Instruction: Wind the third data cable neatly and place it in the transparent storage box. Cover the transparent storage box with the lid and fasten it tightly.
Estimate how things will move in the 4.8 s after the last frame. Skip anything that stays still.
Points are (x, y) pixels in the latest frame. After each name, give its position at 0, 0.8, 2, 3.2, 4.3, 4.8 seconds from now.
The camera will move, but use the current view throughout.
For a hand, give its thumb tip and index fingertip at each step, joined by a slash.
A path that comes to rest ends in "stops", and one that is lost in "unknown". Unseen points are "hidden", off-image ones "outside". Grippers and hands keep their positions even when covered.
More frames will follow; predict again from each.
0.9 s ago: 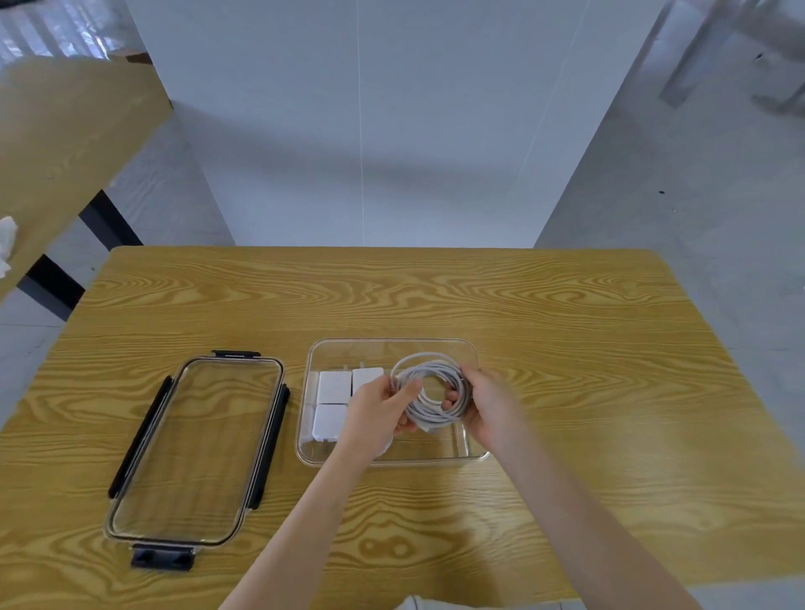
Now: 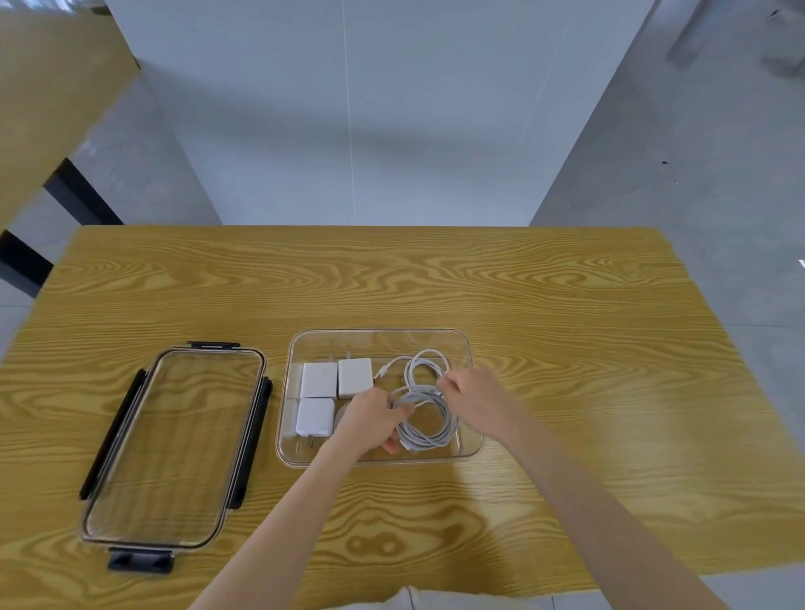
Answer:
clear lid with black latches: (177, 447) (177, 447) (186, 444) (282, 364) (400, 360) (378, 360)
left hand: (411, 403)/(396, 425) (402, 422)/(394, 401) (112, 451)/(100, 443) (196, 377)/(219, 401) (268, 263)/(287, 282) (283, 329)/(298, 334)
right hand: (440, 378)/(451, 405) (448, 384)/(426, 370) (225, 443)/(264, 412) (349, 340)/(343, 342) (419, 321)/(415, 285) (385, 402)/(362, 383)

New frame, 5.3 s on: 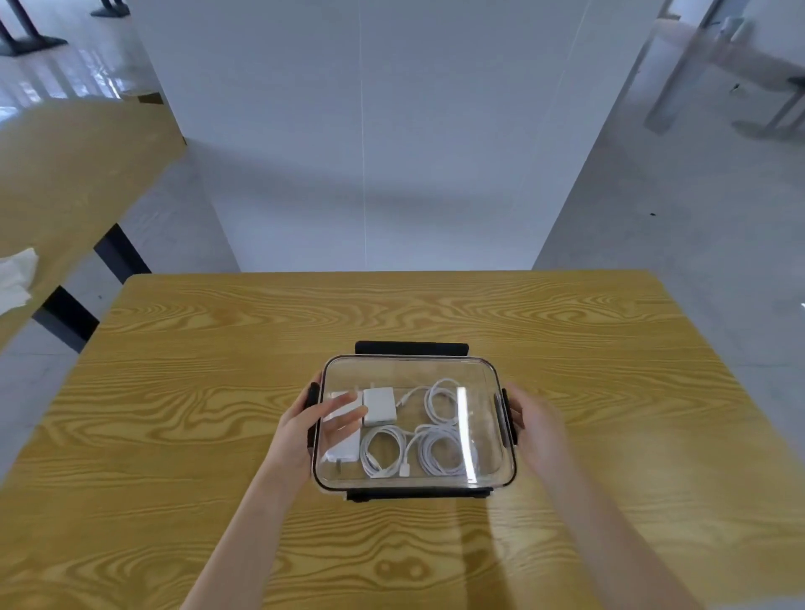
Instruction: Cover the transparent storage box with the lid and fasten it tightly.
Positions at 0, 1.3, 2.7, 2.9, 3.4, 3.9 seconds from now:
left hand: (335, 403)/(335, 375) (323, 397)/(318, 390) (315, 402)/(308, 397) (388, 424)/(371, 400) (421, 504)/(407, 426) (411, 492)/(403, 427)
right hand: (502, 384)/(493, 389) (499, 385)/(505, 386) (490, 393)/(494, 391) (451, 376)/(449, 352) (395, 362)/(399, 345) (396, 359)/(402, 352)

